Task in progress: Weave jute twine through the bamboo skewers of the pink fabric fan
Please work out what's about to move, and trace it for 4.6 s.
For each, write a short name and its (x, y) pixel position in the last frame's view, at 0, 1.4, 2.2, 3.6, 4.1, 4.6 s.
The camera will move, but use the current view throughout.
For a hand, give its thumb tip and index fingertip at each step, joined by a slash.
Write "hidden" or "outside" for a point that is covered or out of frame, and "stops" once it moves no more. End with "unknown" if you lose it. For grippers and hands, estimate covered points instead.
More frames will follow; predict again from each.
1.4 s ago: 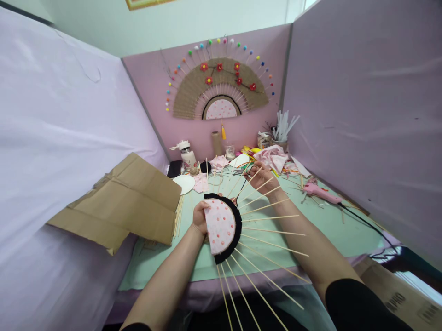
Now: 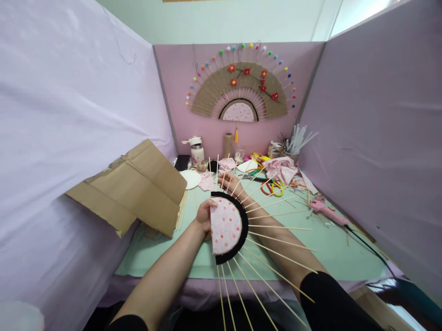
black yarn strand: (222, 186) (238, 190) (232, 186) (226, 175) (218, 184) (221, 181)
left hand: (216, 206)/(226, 202) (219, 206)/(235, 194) (217, 207)/(233, 198) (214, 208)/(229, 192) (218, 206)/(227, 206) (225, 204)/(228, 199)
right hand: (217, 179)/(220, 178) (240, 172)/(243, 173) (235, 176)/(237, 174) (229, 157)/(231, 153) (209, 188)/(214, 184) (223, 175)/(226, 174)

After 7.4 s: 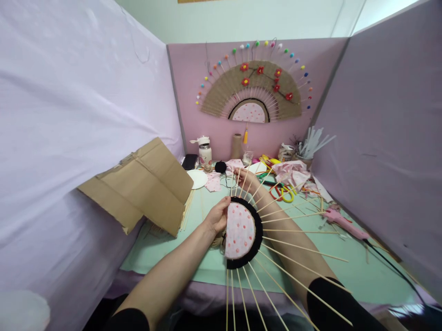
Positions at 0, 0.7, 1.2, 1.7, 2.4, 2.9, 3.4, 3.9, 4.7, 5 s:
black yarn strand: (231, 183) (233, 182) (241, 190) (246, 194) (238, 189) (242, 191) (240, 193) (238, 194) (234, 193) (233, 194)
left hand: (231, 198)/(233, 198) (235, 201)/(232, 204) (234, 199)/(233, 201) (237, 207)/(238, 196) (239, 204)/(237, 193) (245, 209)/(243, 202) (243, 208)/(242, 200) (238, 198)/(237, 198) (235, 197)/(232, 199) (231, 195)/(229, 199)
right hand: (235, 167)/(232, 167) (233, 161)/(235, 161) (249, 176)/(251, 178) (254, 193)/(256, 191) (246, 190)/(241, 186) (242, 190)/(242, 192) (239, 190)/(242, 193) (241, 194)/(241, 193) (239, 197)/(236, 190) (238, 200)/(236, 194)

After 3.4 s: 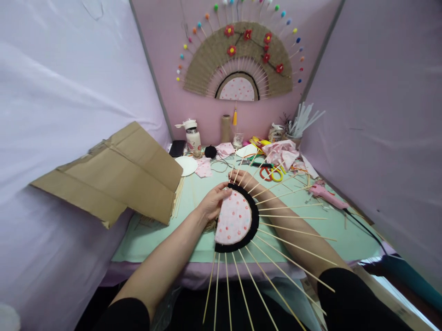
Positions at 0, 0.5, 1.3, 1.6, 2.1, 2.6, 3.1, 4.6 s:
pink fabric fan with bamboo skewers: (235, 218) (232, 218) (230, 218) (229, 218) (230, 218) (231, 219) (232, 221) (226, 215)
black yarn strand: (229, 177) (227, 177) (223, 177) (222, 178) (228, 178) (234, 184) (237, 185) (239, 173)
left hand: (232, 191)/(232, 184) (227, 182)/(226, 182) (224, 181)/(221, 183) (220, 179)/(218, 183) (221, 179)/(222, 182) (227, 187)/(225, 180) (229, 193)/(232, 183) (222, 186)/(224, 181)
right hand: (227, 173)/(231, 177) (230, 177)/(230, 177) (228, 181)/(224, 174) (227, 183)/(225, 177) (231, 177)/(232, 178) (238, 188)/(240, 188) (243, 187)/(244, 188) (258, 160)/(260, 162)

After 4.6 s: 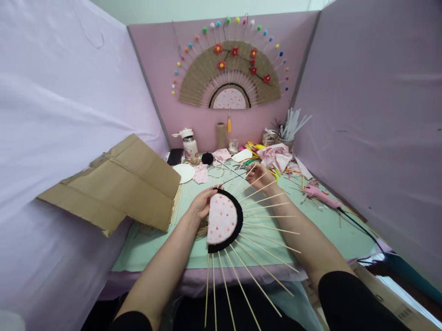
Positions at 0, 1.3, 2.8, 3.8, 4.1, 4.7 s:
pink fabric fan with bamboo skewers: (224, 220) (218, 220) (212, 212) stops
black yarn strand: (235, 177) (230, 190) (229, 175) (231, 189) (231, 187) (238, 175)
left hand: (219, 192)/(221, 187) (217, 197)/(222, 185) (207, 189)/(210, 176) (203, 188)/(208, 176) (203, 189)/(205, 173) (206, 190)/(208, 177)
right hand: (252, 165)/(255, 167) (243, 198)/(244, 198) (251, 168)/(251, 167) (239, 185)/(239, 183) (244, 180)/(244, 179) (260, 161)/(264, 159)

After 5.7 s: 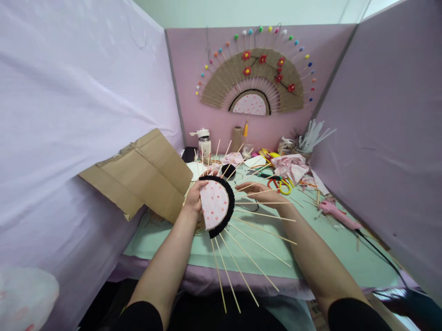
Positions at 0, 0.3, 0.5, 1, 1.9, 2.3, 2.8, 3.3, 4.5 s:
pink fabric fan with bamboo skewers: (216, 205) (218, 206) (220, 207) (221, 208) (217, 207) (215, 207) (214, 206) (216, 207) (214, 194)
black yarn strand: (246, 200) (244, 202) (244, 205) (244, 200) (242, 199) (240, 200) (253, 182) (257, 178) (245, 203)
left hand: (209, 182)/(213, 172) (212, 183)/(213, 169) (214, 185)/(216, 172) (214, 187)/(219, 186) (211, 189)/(220, 186) (207, 188)/(217, 185) (208, 187)/(221, 179) (210, 188)/(220, 184) (202, 180)/(208, 176)
right hand: (246, 197)/(240, 190) (236, 196)/(231, 184) (235, 196)/(234, 190) (241, 188)/(236, 185) (237, 198)/(233, 196) (238, 199)/(235, 200) (277, 175)/(275, 185) (283, 169)/(282, 179) (248, 199)/(241, 193)

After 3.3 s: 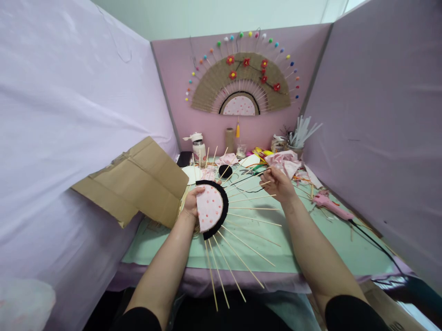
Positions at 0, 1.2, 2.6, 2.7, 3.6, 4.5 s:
pink fabric fan with bamboo skewers: (211, 209) (209, 196) (213, 199) stops
black yarn strand: (248, 177) (238, 203) (248, 192) (249, 192) (241, 188) (237, 203)
left hand: (204, 190)/(214, 186) (196, 183)/(202, 179) (203, 185)/(207, 182) (204, 185)/(207, 183) (199, 183)/(203, 180) (202, 184)/(207, 182)
right hand: (271, 167)/(271, 177) (241, 198)/(234, 193) (265, 170)/(262, 172) (265, 169)/(263, 171) (252, 197)/(256, 200) (229, 201)/(225, 190)

